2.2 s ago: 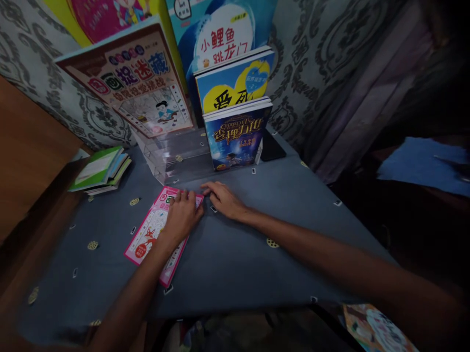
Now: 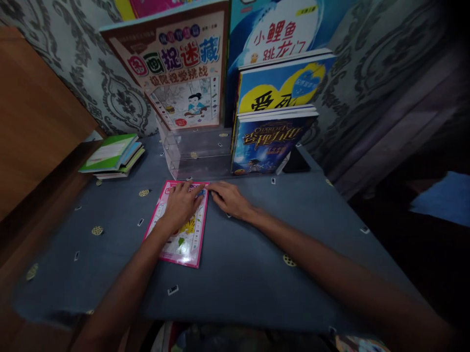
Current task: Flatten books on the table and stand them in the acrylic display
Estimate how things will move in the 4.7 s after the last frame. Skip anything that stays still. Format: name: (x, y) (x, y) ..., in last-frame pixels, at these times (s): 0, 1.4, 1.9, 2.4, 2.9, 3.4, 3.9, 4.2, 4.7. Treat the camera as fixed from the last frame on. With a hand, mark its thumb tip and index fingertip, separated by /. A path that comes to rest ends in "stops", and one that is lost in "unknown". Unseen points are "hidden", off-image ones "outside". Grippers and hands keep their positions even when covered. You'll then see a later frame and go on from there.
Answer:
left hand: (202, 196)/(203, 185) (191, 207)/(201, 202) (188, 219)/(202, 213) (188, 233)/(204, 225) (189, 248)/(206, 239) (199, 265)/(203, 242) (197, 261)/(203, 243) (199, 264)/(202, 243) (192, 277)/(198, 261)
right hand: (212, 193)/(201, 189) (211, 200)/(197, 195) (216, 221)/(200, 216) (213, 229)/(197, 227) (212, 238)/(197, 238) (214, 240)/(197, 242) (212, 243)/(194, 246) (211, 246)/(196, 252) (205, 263)/(197, 267)

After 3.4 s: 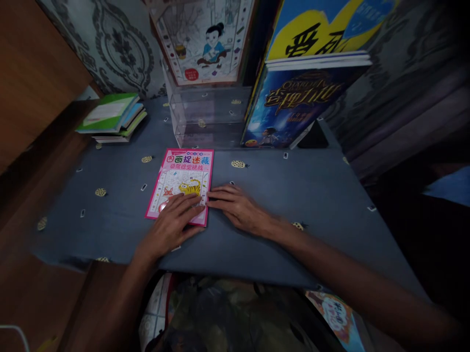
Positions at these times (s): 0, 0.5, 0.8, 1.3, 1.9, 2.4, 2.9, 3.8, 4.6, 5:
left hand: (202, 228)/(208, 208) (201, 224)/(208, 209) (202, 227)/(207, 209) (195, 237)/(202, 224) (178, 237)/(187, 224) (166, 234)/(171, 222) (157, 222)/(160, 210) (165, 192)/(164, 189) (159, 167)/(164, 166) (165, 160)/(164, 163)
right hand: (219, 207)/(201, 207) (217, 209)/(199, 212) (216, 212)/(200, 216) (209, 226)/(201, 230) (210, 226)/(199, 232) (211, 226)/(199, 233) (210, 229)/(195, 228) (207, 220)/(196, 217) (207, 218)/(195, 213) (204, 206)/(195, 204)

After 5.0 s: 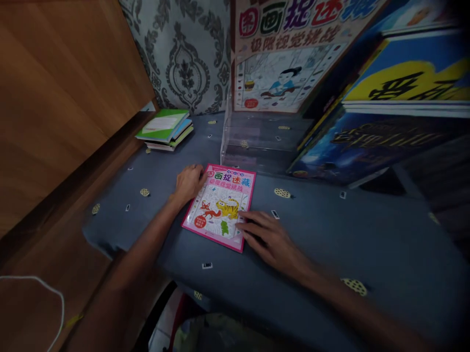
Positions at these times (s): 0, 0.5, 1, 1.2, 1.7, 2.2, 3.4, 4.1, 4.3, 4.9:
pink picture puzzle book: (221, 203) (222, 205) (223, 205) (221, 205) (221, 203) (221, 203) (222, 203) (228, 203) (239, 188) (255, 124)
left hand: (206, 174)/(203, 176) (206, 177)/(206, 178) (206, 178)/(207, 178) (208, 179)/(211, 176) (211, 179)/(215, 175) (214, 178)/(217, 169) (209, 171)/(208, 169) (211, 165)/(209, 164) (216, 164)/(215, 159) (220, 115)/(221, 114)
right hand: (244, 232)/(233, 226) (245, 221)/(236, 204) (246, 222)/(236, 206) (243, 222)/(236, 207) (241, 189)/(239, 177) (242, 191)/(243, 178) (250, 212)/(245, 192) (260, 202)/(250, 196) (272, 193)/(261, 186) (306, 140)/(287, 138)

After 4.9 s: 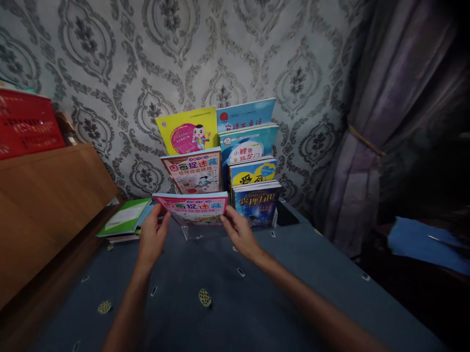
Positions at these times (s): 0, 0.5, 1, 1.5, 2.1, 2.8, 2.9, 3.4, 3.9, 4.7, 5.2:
pink picture puzzle book: (193, 211) (192, 172) (194, 174) (196, 172) stops
left hand: (171, 211)/(173, 208) (166, 176)/(166, 172) (170, 173)/(170, 171) (172, 173)/(174, 172) stops
right hand: (220, 215)/(213, 215) (222, 170)/(216, 169) (216, 170)/(210, 166) (214, 176)/(217, 151) (212, 176)/(213, 157) (210, 172)/(212, 158) (210, 172)/(212, 157) (207, 174)/(212, 154) (206, 180)/(213, 156) (206, 177)/(214, 163) (203, 165)/(214, 142)

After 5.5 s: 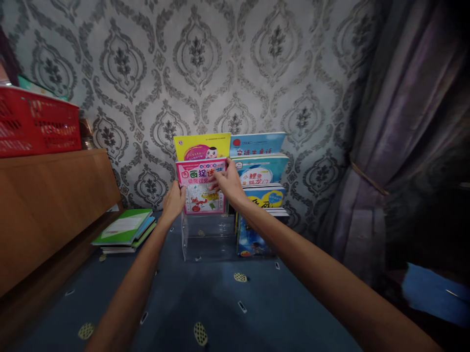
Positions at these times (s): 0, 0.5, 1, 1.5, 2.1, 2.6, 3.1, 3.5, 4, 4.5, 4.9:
right hand: (214, 173)/(225, 154) (216, 173)/(221, 155) (217, 179)/(226, 154) (216, 213)/(218, 194) (212, 215)/(216, 197) (212, 217)/(216, 198) (212, 226)/(215, 206) (211, 249)/(213, 229) (218, 273)/(218, 246) stops

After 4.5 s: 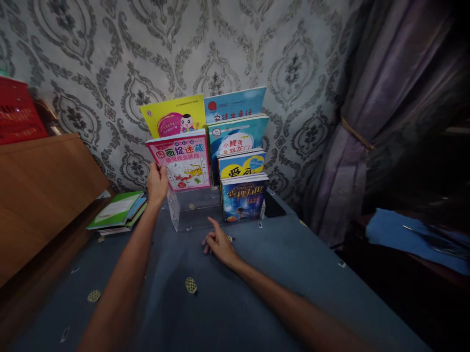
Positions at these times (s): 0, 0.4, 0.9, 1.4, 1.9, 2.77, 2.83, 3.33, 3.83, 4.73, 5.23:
green and white book: (115, 209) (115, 209) (115, 209) (114, 208) (114, 212) (119, 232) (120, 235) (134, 249) (141, 255) (175, 276) (185, 283)
left hand: (163, 165)/(163, 168) (162, 168)/(163, 170) (159, 186)/(155, 177) (130, 221)/(121, 212) (117, 229)/(118, 223) (131, 238)/(134, 236) (134, 241)/(138, 238) (142, 241)/(141, 236) (117, 242)/(119, 236) (147, 252)/(151, 247) (155, 257)/(160, 254)
right hand: (206, 237)/(206, 218) (206, 237)/(205, 218) (206, 238)/(206, 219) (204, 239)/(204, 221) (204, 240)/(202, 225) (203, 240)/(198, 231) (204, 240)/(198, 231) (204, 242)/(198, 233) (204, 242)/(197, 236) (199, 248)/(193, 247) (198, 255)/(191, 257)

